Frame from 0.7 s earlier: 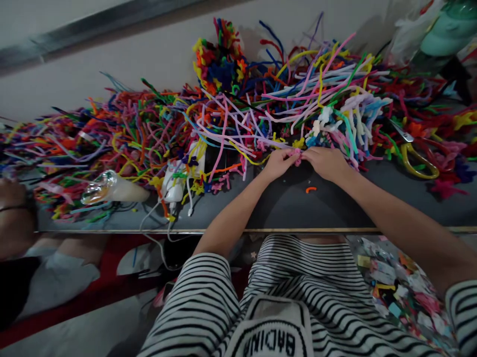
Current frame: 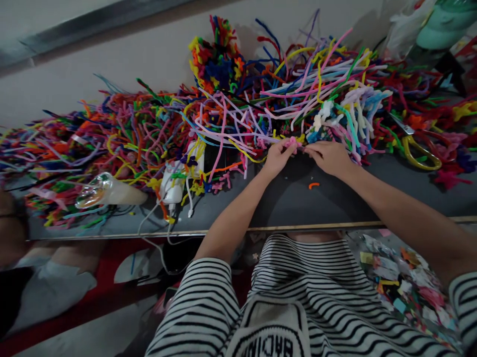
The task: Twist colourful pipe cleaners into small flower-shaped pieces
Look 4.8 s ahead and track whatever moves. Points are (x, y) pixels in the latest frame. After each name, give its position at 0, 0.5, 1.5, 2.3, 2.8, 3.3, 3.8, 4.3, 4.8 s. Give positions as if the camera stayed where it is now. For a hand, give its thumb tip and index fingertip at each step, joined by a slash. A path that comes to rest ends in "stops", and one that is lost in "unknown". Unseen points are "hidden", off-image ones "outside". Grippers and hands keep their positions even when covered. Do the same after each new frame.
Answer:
small pink pipe cleaner flower: (291, 145) (300, 150) (300, 154) (300, 155) (299, 148) (298, 152) (298, 152) (301, 147) (300, 151)
left hand: (300, 142)/(299, 148) (303, 144)/(297, 153) (303, 146)/(300, 154) (304, 148)/(301, 156) (302, 146)/(300, 146) (305, 149)/(300, 156) (305, 148)/(300, 158) (302, 144)/(297, 148) (303, 146)/(298, 154)
right hand: (309, 149)/(303, 151) (306, 154)/(302, 151) (303, 159)/(303, 161) (309, 161)/(310, 167) (305, 155)/(309, 162) (305, 153)/(304, 149) (309, 154)/(304, 156) (309, 149)/(306, 148) (306, 153)/(305, 152)

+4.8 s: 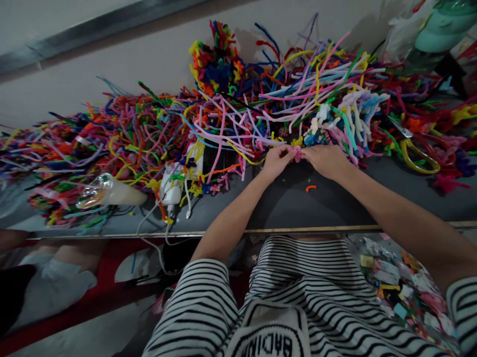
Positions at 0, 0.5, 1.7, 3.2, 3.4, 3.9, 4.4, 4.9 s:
left hand: (300, 149)/(295, 156) (302, 148)/(296, 157) (300, 149)/(300, 152) (299, 150)/(298, 151) (299, 149)/(298, 149) (298, 148)/(298, 146) (299, 151)/(297, 152) (301, 154)/(298, 155)

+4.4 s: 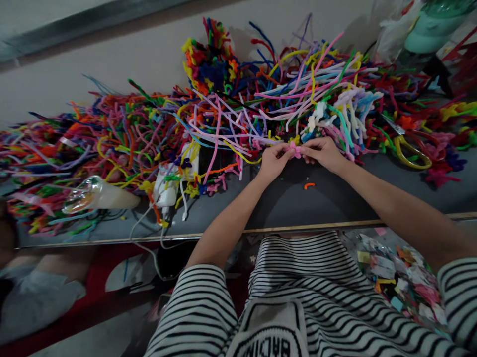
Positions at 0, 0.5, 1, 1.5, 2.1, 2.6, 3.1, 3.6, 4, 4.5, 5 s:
right hand: (297, 151)/(300, 155) (294, 158)/(299, 156) (291, 161)/(298, 155) (294, 145)/(298, 150) (295, 145)/(296, 148) (298, 150)/(297, 154) (296, 164)/(298, 159) (293, 153)/(297, 153) (299, 146)/(302, 156) (298, 157)/(307, 164) (294, 157)/(302, 159)

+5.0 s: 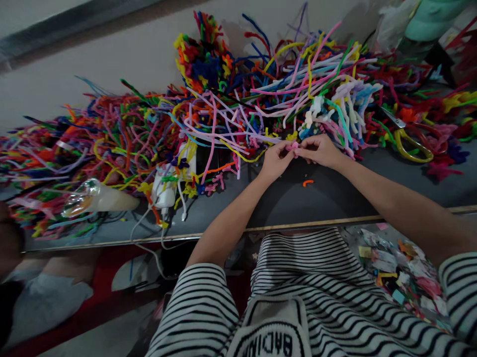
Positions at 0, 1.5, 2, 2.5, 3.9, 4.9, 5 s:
left hand: (298, 151)/(297, 148) (294, 153)/(298, 149) (293, 145)/(293, 145) (292, 144)/(292, 142) (299, 148)/(296, 152) (295, 145)/(296, 139) (295, 146)/(296, 140)
right hand: (291, 154)/(301, 156) (291, 160)/(299, 153) (292, 147)/(295, 146) (295, 143)/(295, 147) (290, 150)/(291, 151) (294, 142)/(290, 137) (294, 142)/(291, 138)

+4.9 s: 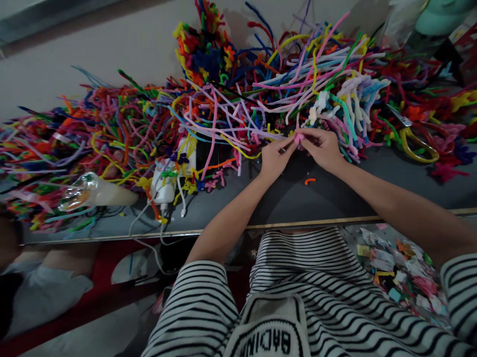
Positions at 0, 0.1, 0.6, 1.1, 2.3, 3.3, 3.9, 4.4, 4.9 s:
left hand: (297, 142)/(299, 136) (298, 143)/(299, 137) (299, 142)/(298, 142) (296, 139)/(295, 143) stops
right hand: (297, 138)/(293, 134) (297, 139)/(294, 134) (296, 139)/(298, 139) (294, 138)/(297, 140) stops

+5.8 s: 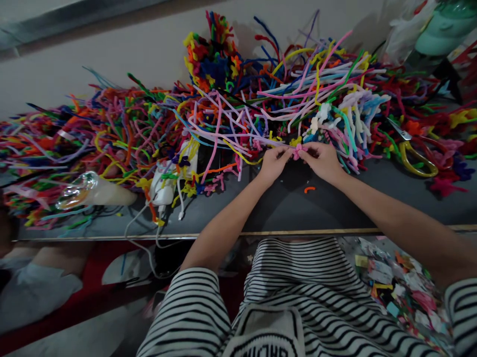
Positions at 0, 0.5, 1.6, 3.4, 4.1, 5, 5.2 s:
small pink pipe cleaner flower: (296, 151) (307, 148) (298, 172) hidden hidden hidden hidden
long pink pipe cleaner: (301, 93) (301, 93) (301, 93) (395, 90) (351, 163) (343, 169) (342, 169)
left hand: (296, 147)/(294, 156) (283, 141)/(282, 136) (287, 137)/(282, 135) unknown
right hand: (295, 150)/(296, 155) (306, 141)/(305, 147) (295, 157)/(294, 159) (305, 164)/(299, 159) (311, 143)/(306, 144) (303, 151)/(297, 153) (302, 149)/(298, 156)

